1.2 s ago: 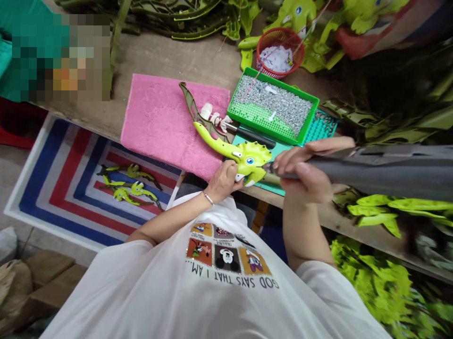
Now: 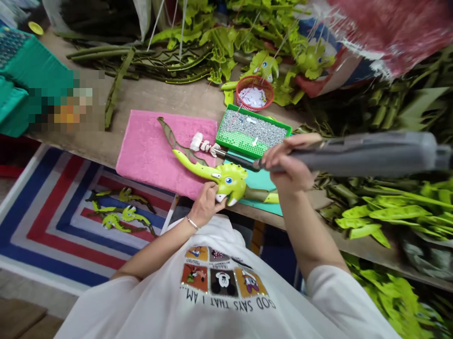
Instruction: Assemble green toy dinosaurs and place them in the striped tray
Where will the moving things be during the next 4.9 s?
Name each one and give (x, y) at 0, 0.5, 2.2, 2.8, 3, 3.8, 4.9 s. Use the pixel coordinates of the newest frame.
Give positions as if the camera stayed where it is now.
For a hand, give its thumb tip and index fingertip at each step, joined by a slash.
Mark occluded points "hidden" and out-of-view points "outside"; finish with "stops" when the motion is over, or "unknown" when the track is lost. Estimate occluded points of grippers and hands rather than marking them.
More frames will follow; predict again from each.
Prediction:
green toy dinosaur bow with horned head: (230, 181) (228, 180) (218, 171) (205, 170) stops
grey electric screwdriver: (347, 156) (278, 122) (254, 183) (280, 122) (278, 122) (314, 171) (283, 123)
left hand: (223, 198)/(221, 188) (234, 202)/(234, 164) (222, 185)/(219, 158) (232, 193)/(227, 163) (235, 194)/(233, 170) (238, 193)/(232, 171) (239, 191)/(231, 170)
right hand: (280, 161)/(287, 146) (248, 121)/(252, 121) (219, 192)/(223, 185) (247, 124)/(254, 130) (246, 123)/(251, 128) (266, 170)/(271, 162) (252, 123)/(256, 129)

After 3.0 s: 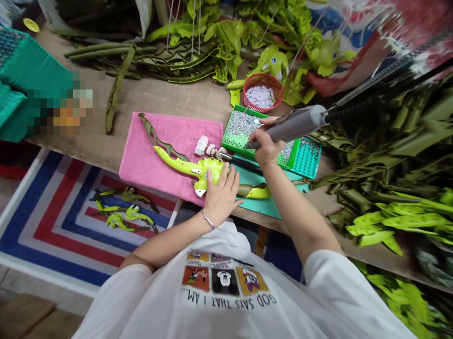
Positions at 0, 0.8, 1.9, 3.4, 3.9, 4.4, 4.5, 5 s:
grey electric screwdriver: (292, 126) (338, 184) (298, 127) hidden (303, 128) (362, 139) (384, 177) (366, 206)
left hand: (242, 200)/(240, 174) (244, 198)/(238, 175) (245, 197)/(237, 175) (250, 196)/(237, 176) (249, 195)/(237, 175) (253, 201)/(250, 176) (257, 202)/(261, 179) (255, 196)/(265, 182)
right hand: (256, 127)/(261, 132) (280, 181)/(285, 172) (262, 128)/(266, 133) unknown

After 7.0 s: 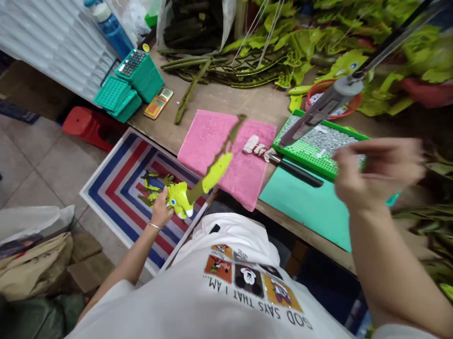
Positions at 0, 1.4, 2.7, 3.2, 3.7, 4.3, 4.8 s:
green toy dinosaur bow with horned head: (180, 199) (205, 191) (189, 190) (177, 177) (186, 161) (199, 135) (204, 146)
hammer with cloth-wrapped head and black handle: (278, 161) (231, 183) (283, 165) (285, 174) stops
small white plastic piece: hidden hidden hidden hidden hidden (236, 152) (206, 162)
left hand: (172, 202)/(168, 182) (199, 201)/(194, 182) (190, 202)/(186, 180) (183, 192)/(184, 193) unknown
right hand: (322, 160)/(303, 155) (230, 186)/(219, 175) (278, 167)/(276, 155) (333, 153)/(318, 149) (322, 150)/(313, 154) (245, 155)/(244, 155) (212, 163)/(214, 163)

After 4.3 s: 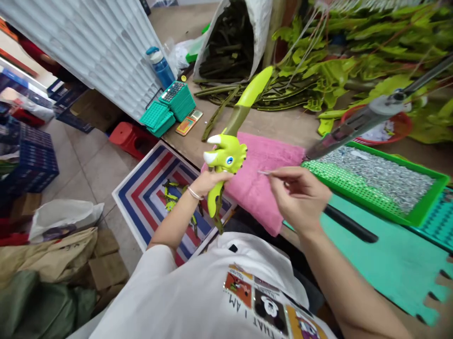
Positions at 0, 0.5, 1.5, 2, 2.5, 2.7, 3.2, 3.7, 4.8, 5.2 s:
green toy dinosaur bow with horned head: (227, 153) (232, 164) (172, 181) hidden hidden hidden hidden hidden hidden hidden
dinosaur half shell with olive bow limb: hidden hidden hidden hidden hidden hidden hidden (251, 116) (318, 225) (319, 229)
small white plastic piece: (264, 172) (234, 180) hidden hidden hidden hidden hidden hidden hidden hidden
left hand: (233, 177)/(227, 176) (249, 183)/(239, 185) (193, 191)/(193, 197) unknown
right hand: (273, 176)/(273, 176) (240, 181)/(241, 181) (224, 201)/(227, 186) (256, 212)/(254, 209) (268, 211)/(264, 212) (270, 214)/(266, 215) (357, 242)/(348, 237) outside/(442, 188) (365, 262)/(366, 257) (348, 259)/(347, 258)

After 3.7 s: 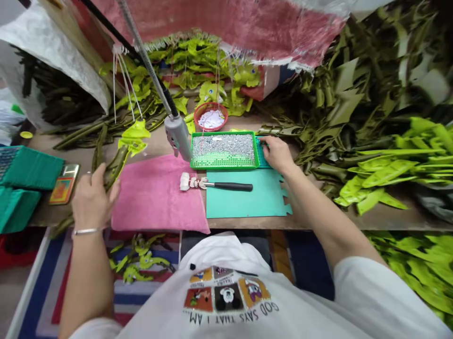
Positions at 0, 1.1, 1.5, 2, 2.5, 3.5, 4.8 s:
dinosaur half shell with olive bow limb: (120, 158) (222, 209) (223, 212) (229, 213) (231, 208) (223, 209) (225, 200)
left hand: (122, 180)/(105, 161) (209, 220)/(213, 203) (210, 222)/(213, 205) (223, 223)/(229, 212) (239, 220)/(239, 216) (219, 216)/(223, 202) (205, 182)/(208, 181)
right hand: (264, 146)/(258, 142) (253, 214)/(252, 210) (246, 219)/(246, 219) (246, 221)/(245, 221) (245, 216)/(250, 214) (246, 207)/(245, 204) (253, 194)/(253, 191)

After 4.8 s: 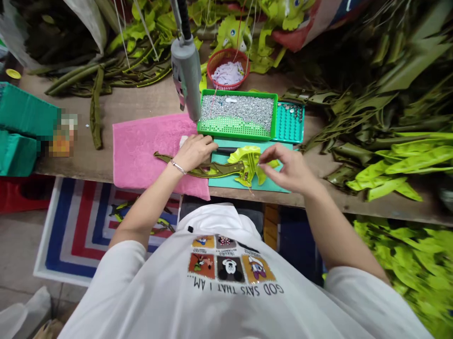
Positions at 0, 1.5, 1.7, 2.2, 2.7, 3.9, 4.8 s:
left hand: (210, 149)/(213, 148) (219, 177)/(220, 168) (219, 178)/(222, 168) (228, 191)/(225, 174) (235, 184)/(233, 182) (233, 187)/(237, 179) (224, 192)/(239, 190)
right hand: (262, 164)/(262, 161) (250, 183)/(249, 178) (249, 184)/(247, 178) (244, 183)/(249, 177) (240, 188)/(242, 182) (242, 185)/(240, 181) (250, 191)/(247, 190)

